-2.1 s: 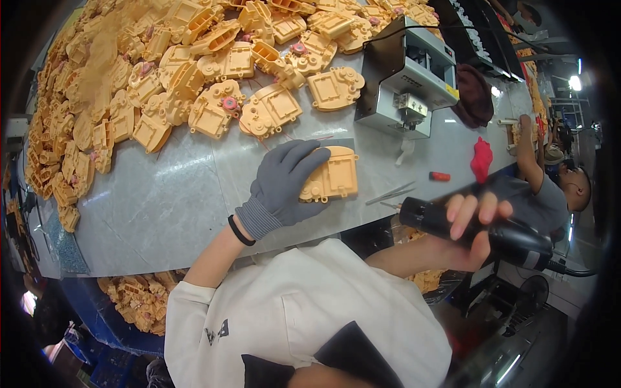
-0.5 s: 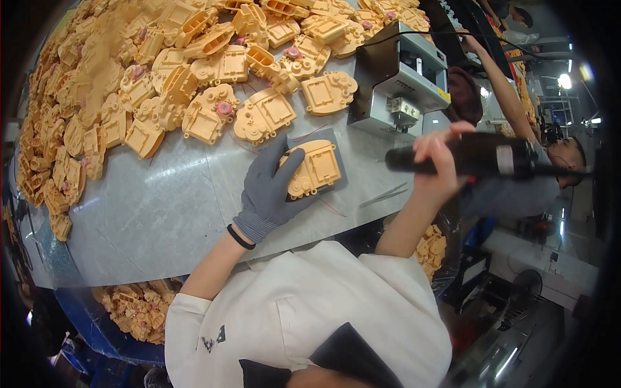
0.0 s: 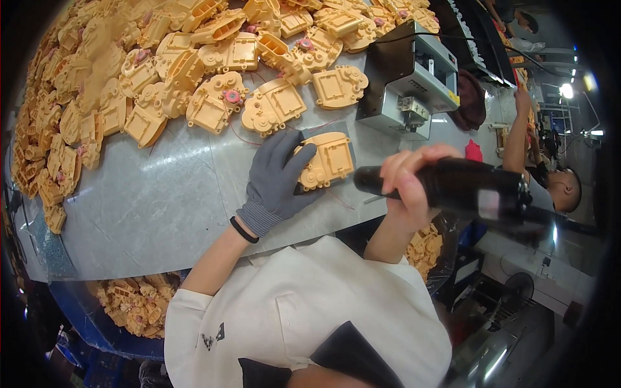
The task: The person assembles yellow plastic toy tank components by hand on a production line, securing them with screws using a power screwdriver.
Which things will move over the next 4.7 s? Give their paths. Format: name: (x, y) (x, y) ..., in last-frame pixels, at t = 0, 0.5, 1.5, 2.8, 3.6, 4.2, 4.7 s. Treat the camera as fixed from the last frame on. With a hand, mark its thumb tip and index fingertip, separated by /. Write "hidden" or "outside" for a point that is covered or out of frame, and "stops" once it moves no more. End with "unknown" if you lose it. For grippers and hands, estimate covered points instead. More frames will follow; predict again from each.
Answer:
black power screwdriver: (448, 185) (434, 174) (469, 173) (417, 198) (412, 200) (471, 136) (435, 141)
right hand: (401, 173)/(433, 149) (379, 164)/(413, 147) (451, 153)/(475, 137) (365, 185)/(398, 156) (354, 190)/(385, 162) (444, 118)/(463, 112) (376, 124)/(406, 94)

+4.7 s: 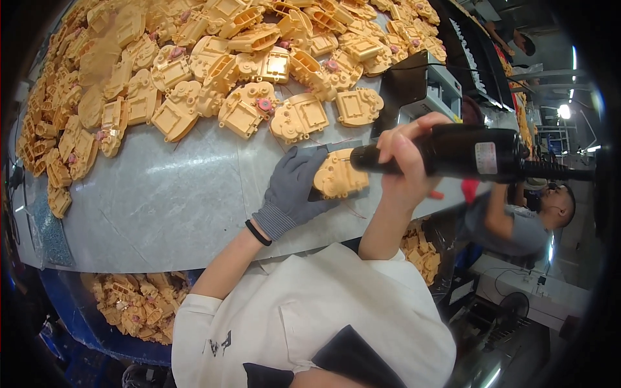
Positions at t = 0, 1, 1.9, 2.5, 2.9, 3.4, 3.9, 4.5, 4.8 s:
black power screwdriver: (446, 152) (421, 126) (461, 224) (413, 297) (411, 297) (396, 313) (433, 279) stops
yellow plastic toy housing: (342, 174) (339, 176) (340, 230) (335, 216) (333, 217) (338, 233) (327, 211) (291, 179) (289, 184)
left hand: (334, 200)/(326, 151) (331, 201)/(325, 149) (319, 238)/(327, 209) (328, 222)/(317, 181) (326, 223)/(316, 182) (331, 241)/(330, 204) (298, 225)/(302, 211) (250, 176)/(293, 177) (257, 183)/(288, 174)
right hand: (400, 137)/(424, 114) (365, 125)/(388, 102) (468, 219)/(483, 198) (393, 326)/(442, 318) (391, 325)/(440, 317) (375, 351)/(418, 341) (442, 309)/(481, 287) (444, 299)/(474, 282) (440, 302)/(474, 278)

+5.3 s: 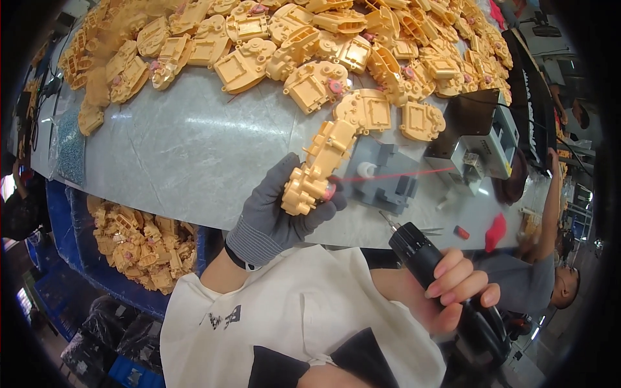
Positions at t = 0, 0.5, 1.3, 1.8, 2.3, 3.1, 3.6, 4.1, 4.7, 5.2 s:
black power screwdriver: (451, 291) (467, 266) (457, 246) (456, 228) (457, 234) (524, 193) (490, 233) (479, 212) (507, 240) (507, 214)
yellow plastic toy housing: (315, 85) (315, 85) (260, 118) (275, 161) (380, 165) (369, 171) (381, 171) stops
gray assembly jig: (382, 176) (382, 176) (382, 176) (382, 176) (382, 176) (371, 164) (373, 153) (376, 145) stops
left hand: (279, 153)/(329, 166) (109, 244)/(101, 241) (257, 139)/(256, 102) (275, 182)/(258, 125) (360, 190)/(401, 161) (349, 195)/(359, 153) (357, 198)/(370, 156) (357, 199)/(371, 158) (355, 198)/(370, 155) (355, 193)/(368, 142)
right hand: (457, 312)/(490, 294) (466, 273)/(497, 255) (445, 223)/(464, 222) (441, 204)/(464, 201) (445, 213)/(466, 208) (512, 167)/(524, 171) (458, 210)/(492, 191) (437, 181)/(468, 180) (505, 223)/(529, 211) (499, 193)/(518, 188)

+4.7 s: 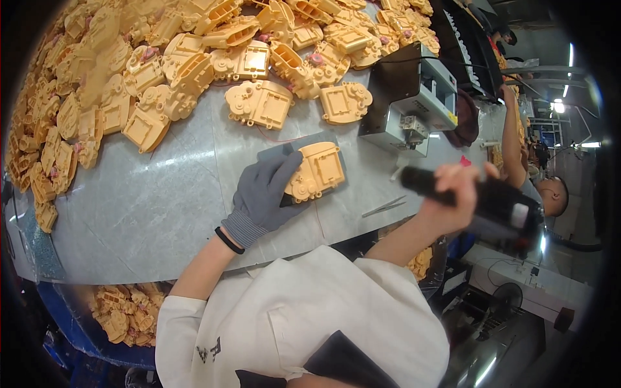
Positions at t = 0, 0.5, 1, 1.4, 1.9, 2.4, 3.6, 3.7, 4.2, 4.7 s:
black power screwdriver: (473, 197) (465, 170) (405, 224) (393, 218) (445, 203) (472, 147) (396, 119) (395, 119) (430, 205) (422, 202)
yellow plastic toy housing: (314, 171) (312, 170) (315, 170) (317, 169) (315, 171) (314, 170) (314, 173) (313, 173) (321, 174) (314, 224)
left hand: (302, 202)/(299, 158) (301, 199)/(293, 147) (304, 202)/(306, 157) (307, 203)/(308, 155) (306, 199)/(304, 157) (309, 195)/(295, 148) (307, 202)/(299, 149) (306, 201)/(299, 149) (321, 187)/(292, 137) (283, 236)/(294, 218)
right hand: (465, 182)/(489, 159) (449, 151)/(470, 139) (346, 222)/(381, 187) (318, 208)/(356, 188) (418, 192)/(451, 158) (449, 129)/(466, 121) (316, 118)/(347, 95) (316, 118)/(349, 93) (428, 191)/(445, 173) (397, 183)/(422, 171)

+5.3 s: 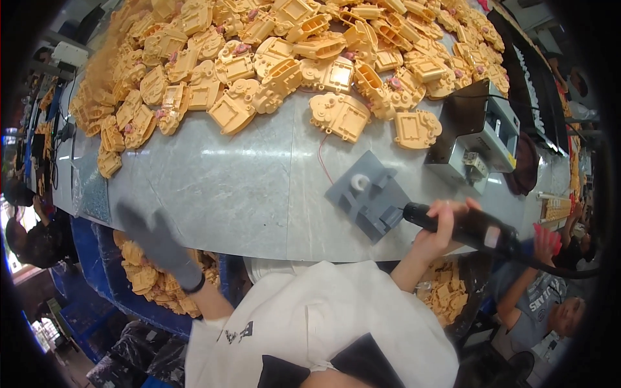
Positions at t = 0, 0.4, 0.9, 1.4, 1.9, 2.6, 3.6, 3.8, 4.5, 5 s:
black power screwdriver: (463, 227) (464, 235) (462, 237) (463, 239) (530, 246) (532, 231) (529, 179) (528, 181) (517, 205) (485, 245)
yellow plastic toy housing: (235, 107) (270, 144) (281, 168) (387, 199) (368, 198) (370, 189) (368, 193) (368, 193) (382, 198) (388, 195)
yellow plastic toy housing: (340, 115) (340, 115) (340, 115) (340, 115) (338, 139) (290, 129) (230, 147) (217, 147) stops
gray assembly jig: (369, 196) (369, 196) (369, 196) (384, 210) (375, 191) (368, 190) (366, 193) (366, 193) (377, 188) (384, 185)
left hand: (160, 208)/(125, 205) (280, 183)/(252, 142) (274, 182)/(279, 142) (362, 219)/(399, 185) (356, 219)/(363, 182) (357, 224)/(355, 159) (310, 199)/(309, 131) (319, 205)/(324, 137) (371, 221)/(376, 176) (370, 220)/(380, 179)
right hand: (446, 206)/(469, 198) (444, 212)/(468, 207) (439, 213)/(465, 205) (440, 211)/(468, 210) (531, 218)/(546, 218) (523, 202)/(541, 200) (513, 156)/(525, 157) (513, 159)/(525, 159) (499, 184)/(515, 180) (453, 224)/(486, 211)

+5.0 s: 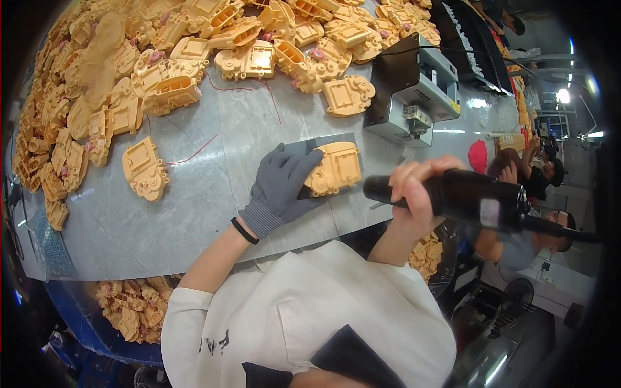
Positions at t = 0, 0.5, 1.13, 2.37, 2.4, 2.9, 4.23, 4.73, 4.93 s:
black power screwdriver: (449, 194) (437, 188) (502, 174) (407, 199) (406, 200) (509, 154) (412, 145) (409, 147) (437, 158)
gray assembly jig: (325, 158) (322, 150) (322, 150) (322, 150) (322, 150) (326, 157) (322, 150) (330, 146) (330, 146)
left hand: (320, 198)/(319, 153) (319, 201)/(319, 156) (317, 202)/(317, 154) (322, 198)/(320, 147) (323, 197)/(321, 147) (321, 202)/(318, 150) (320, 201)/(317, 153) (334, 189)/(321, 141) (321, 168)/(306, 131)
right hand: (408, 181)/(441, 160) (392, 175)/(423, 160) (492, 151)/(509, 139) (344, 183)/(378, 166) (342, 182)/(376, 166) (497, 129)/(514, 122) (340, 138)/(371, 112) (354, 137)/(385, 109) (457, 151)/(462, 135)

